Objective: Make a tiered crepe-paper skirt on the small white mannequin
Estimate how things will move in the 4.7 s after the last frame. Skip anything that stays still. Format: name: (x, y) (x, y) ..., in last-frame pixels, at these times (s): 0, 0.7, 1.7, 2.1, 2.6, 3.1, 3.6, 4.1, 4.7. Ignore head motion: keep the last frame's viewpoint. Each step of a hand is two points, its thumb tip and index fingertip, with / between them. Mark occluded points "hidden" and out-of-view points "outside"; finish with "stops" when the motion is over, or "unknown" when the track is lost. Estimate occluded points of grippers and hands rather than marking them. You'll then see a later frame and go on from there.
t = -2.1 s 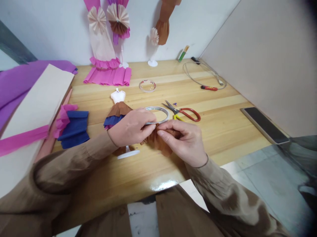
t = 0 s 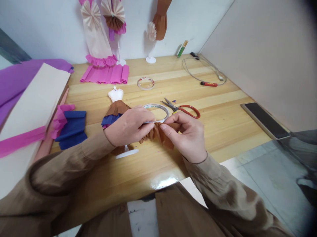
white tape roll: (155, 113) (154, 112) (155, 110) (156, 110) (156, 110) (154, 110) (152, 111) (153, 113) (154, 106)
brown pleated crepe-paper strip: (158, 134) (158, 132) (153, 130) (150, 129) (151, 133) (152, 134) (150, 135) (154, 135) (150, 129)
left hand: (153, 122)/(149, 129) (153, 121)/(150, 128) (150, 119)/(148, 125) (150, 120)/(149, 125) (153, 122)/(151, 128) (149, 123)/(149, 129) (151, 124)/(150, 132) (151, 122)/(150, 129) (152, 117)/(146, 124)
right hand: (162, 124)/(166, 129) (165, 123)/(170, 128) (164, 129)/(157, 115) (151, 149)/(142, 133) (163, 122)/(162, 120) (161, 124)/(162, 125) (163, 126)/(163, 128) (161, 124)/(159, 122) (160, 125)/(155, 124)

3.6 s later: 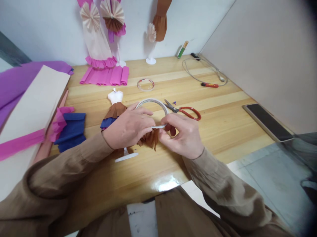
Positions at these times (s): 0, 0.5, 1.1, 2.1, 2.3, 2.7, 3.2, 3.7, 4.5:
white tape roll: (152, 113) (153, 115) (153, 108) (160, 112) (161, 112) (159, 111) (161, 111) (163, 107) (154, 116)
brown pleated crepe-paper strip: (150, 138) (153, 139) (149, 133) (143, 136) (144, 138) (147, 139) (149, 135) (149, 128) (146, 142)
left hand: (151, 127)/(150, 135) (151, 125)/(150, 131) (152, 120)/(146, 126) (151, 125)/(149, 129) (148, 123)/(153, 127) (148, 125)/(152, 130) (148, 122)/(155, 124) (164, 130)/(145, 131) (142, 125)/(139, 132)
right hand: (163, 129)/(163, 131) (161, 127)/(159, 125) (160, 128)/(155, 128) (175, 112)/(176, 100) (175, 110)/(174, 102) (171, 122)/(174, 102) (165, 124)/(165, 119) (165, 120)/(167, 120) (160, 123)/(163, 125)

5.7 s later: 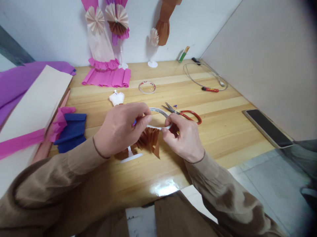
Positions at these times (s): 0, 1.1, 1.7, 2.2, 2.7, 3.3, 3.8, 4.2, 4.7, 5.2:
white tape roll: (158, 118) (151, 120) (152, 120) (152, 121) (155, 120) (156, 121) (163, 133) (162, 128) (160, 123) (160, 119)
brown pleated crepe-paper strip: (150, 140) (152, 142) (152, 143) (152, 145) (154, 141) (153, 143) (157, 155) (154, 148) (153, 143) (154, 140)
red and yellow scissors: (181, 114) (181, 114) (181, 114) (181, 114) (181, 114) (181, 114) (181, 114) (180, 115) (196, 118) (199, 130)
white tape backing strip: hidden hidden hidden hidden hidden (165, 129) (186, 107) (161, 100) stops
left hand: (147, 117)/(147, 124) (149, 131)/(150, 137) (150, 130)/(149, 137) (150, 132)/(149, 139) (150, 128)/(151, 134) (152, 130)/(152, 136) (156, 140)/(152, 148) (155, 135)/(151, 143) (152, 131)/(153, 137) (152, 126)/(153, 132)
right hand: (164, 129)/(168, 131) (164, 133)/(162, 134) (160, 133)/(163, 133) (161, 136)/(163, 137) (165, 132)/(167, 124) (168, 132)/(173, 138) (192, 103)/(193, 107) (182, 127)/(179, 115) (194, 125)/(194, 114) (207, 133)/(182, 132)

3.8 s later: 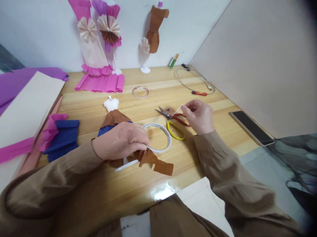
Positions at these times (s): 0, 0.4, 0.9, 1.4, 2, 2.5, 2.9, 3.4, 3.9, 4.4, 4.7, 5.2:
white tape roll: (157, 137) (155, 133) (153, 128) (153, 123) (155, 127) (154, 127) (154, 127) (156, 133) (153, 126) (154, 121) (156, 122) (157, 127)
brown pleated crepe-paper strip: (151, 160) (148, 153) (147, 148) (148, 144) (148, 147) (148, 147) (148, 147) (147, 154) (147, 146) (142, 139) (141, 140) (141, 144)
red and yellow scissors: (174, 121) (171, 120) (185, 122) (186, 136) (180, 129) (178, 121) (174, 123) (170, 130) stops
small white mannequin with tiered skirt: (114, 121) (114, 121) (114, 121) (114, 121) (114, 121) (114, 121) (114, 121) (114, 121) (114, 121) (114, 121) (114, 121) (116, 135)
white tape backing strip: (176, 112) (156, 105) stops
left hand: (149, 145)/(146, 153) (148, 140)/(145, 148) (146, 136)/(147, 142) (145, 131)/(147, 137) (146, 134)/(148, 140) (147, 134)/(147, 141) (146, 135)/(148, 140) (147, 141)/(146, 146) (145, 133)/(148, 138) (138, 117)/(143, 112) (126, 119)/(129, 125) (118, 137)/(132, 123)
right hand: (183, 107)/(185, 110) (175, 130)/(172, 118) (186, 128)/(186, 117) (197, 136)/(175, 135) (181, 129)/(171, 136) (171, 124)/(173, 121) (178, 123)/(178, 125) (150, 125)/(144, 125) (170, 130)/(159, 124) (167, 130)/(159, 131) (169, 131)/(159, 133) (170, 134)/(156, 131)

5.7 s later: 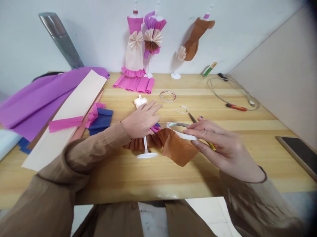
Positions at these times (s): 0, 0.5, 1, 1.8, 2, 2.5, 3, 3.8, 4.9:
white tape roll: (182, 130) (182, 136) (174, 143) (168, 145) (168, 145) (167, 140) (172, 134) (175, 139) (177, 119)
brown pleated crepe-paper strip: (168, 142) (163, 144) (155, 147) (149, 160) (149, 160) (149, 157) (153, 143) (155, 146) (169, 137)
small white mannequin with tiered skirt: (143, 128) (142, 126) (143, 125) (143, 125) (143, 125) (143, 112) stops
left hand: (152, 130)/(156, 122) (155, 119)/(153, 124) (158, 117)/(155, 122) (149, 124)/(157, 122) (153, 119)/(154, 122) (154, 115)/(159, 115) (143, 137)/(147, 143) (150, 136)/(157, 138) (167, 128)/(169, 131)
right hand: (194, 140)/(182, 134) (193, 149)/(181, 145) (179, 157)/(165, 153) (176, 156)/(165, 150) (176, 156)/(165, 149) (176, 149)/(164, 145) (179, 145)/(166, 142) (183, 152)/(169, 145) (189, 129)/(182, 114)

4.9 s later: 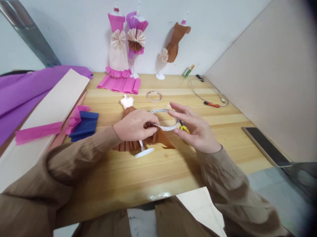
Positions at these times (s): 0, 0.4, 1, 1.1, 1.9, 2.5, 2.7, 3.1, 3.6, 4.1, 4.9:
white tape roll: (164, 119) (163, 113) (162, 115) stops
left hand: (155, 128)/(157, 131) (154, 127)/(157, 132) (155, 128)/(156, 132) (155, 128)/(155, 133) (155, 130)/(153, 135) (156, 130)/(153, 136) (158, 130)/(155, 135) (158, 127)/(155, 135) (159, 128)/(156, 136) stops
right hand: (175, 128)/(168, 114) (160, 140)/(171, 127) (177, 136)/(173, 131) (175, 134)/(174, 131) (166, 132)/(165, 135) (168, 130)/(168, 136) (166, 130)/(169, 137) (168, 132)/(168, 138) (166, 134)/(162, 136) (167, 134)/(164, 136) (167, 132)/(168, 136)

